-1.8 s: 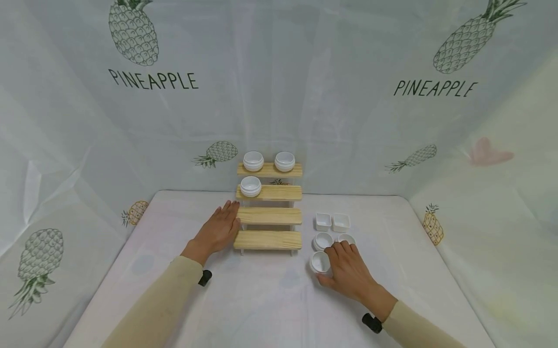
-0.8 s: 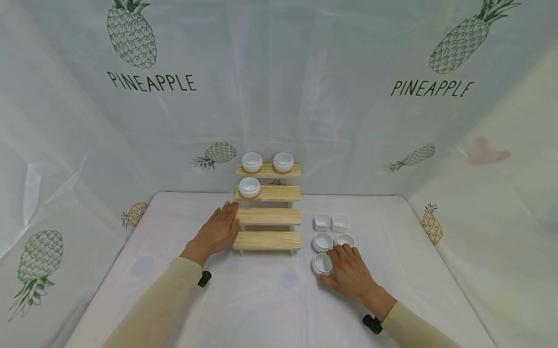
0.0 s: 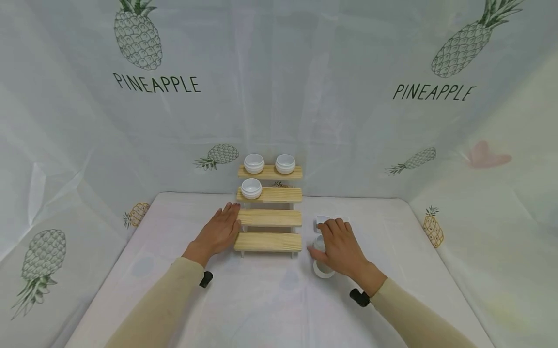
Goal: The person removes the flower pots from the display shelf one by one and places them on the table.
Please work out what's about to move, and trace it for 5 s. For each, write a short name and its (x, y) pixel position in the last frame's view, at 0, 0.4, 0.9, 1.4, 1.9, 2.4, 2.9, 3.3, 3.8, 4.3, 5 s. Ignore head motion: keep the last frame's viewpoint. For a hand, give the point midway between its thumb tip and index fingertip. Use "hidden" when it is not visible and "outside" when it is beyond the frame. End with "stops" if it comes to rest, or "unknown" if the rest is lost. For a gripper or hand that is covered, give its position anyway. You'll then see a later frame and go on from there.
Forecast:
round white flower pot: (251, 189) (251, 189) (251, 189) (249, 188) (251, 189) (256, 194) (270, 199) (286, 207) (316, 225) (343, 246) (352, 267)
right hand: (316, 241) (288, 211) (264, 196) (251, 190) (254, 192) (259, 197) (274, 203) (291, 211) (320, 228) (348, 252) (358, 272)

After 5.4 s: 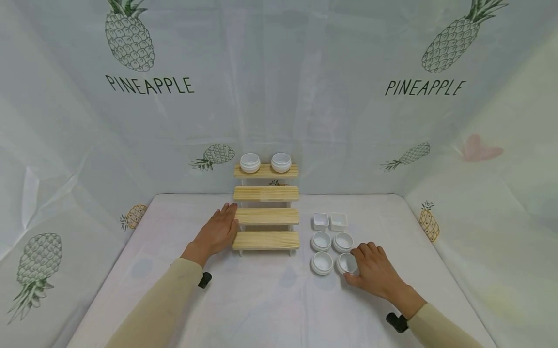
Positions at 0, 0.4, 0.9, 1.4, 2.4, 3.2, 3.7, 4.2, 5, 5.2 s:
round white flower pot: (281, 162) (281, 162) (281, 162) (281, 162) (281, 162) (278, 164) (279, 167) (284, 174) (288, 202) (293, 209)
right hand: (353, 268) (353, 268) (352, 268) (352, 265) (293, 174) (283, 167) (285, 169) (290, 177) (294, 206) (299, 213)

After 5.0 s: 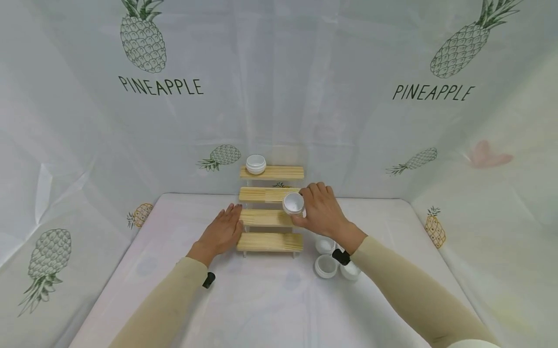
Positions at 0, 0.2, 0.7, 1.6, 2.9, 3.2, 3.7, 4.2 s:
round white flower pot: (294, 204) (298, 211) (311, 239) (326, 291) stops
right hand: (299, 207) (304, 215) (316, 244) (332, 297) (328, 280) (319, 255) (287, 195) (265, 172)

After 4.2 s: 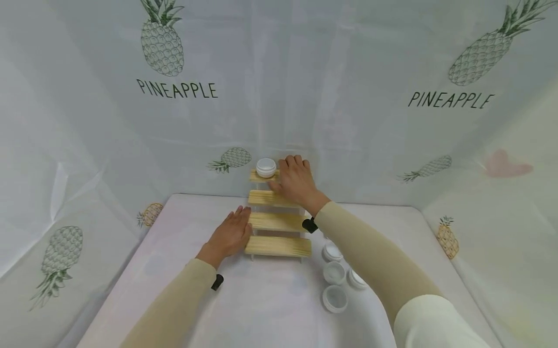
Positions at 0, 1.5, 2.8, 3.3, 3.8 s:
round white flower pot: (266, 168) (267, 171) (325, 240) (357, 280) (365, 295)
right hand: (276, 175) (272, 172) (329, 244) (362, 285) (370, 301)

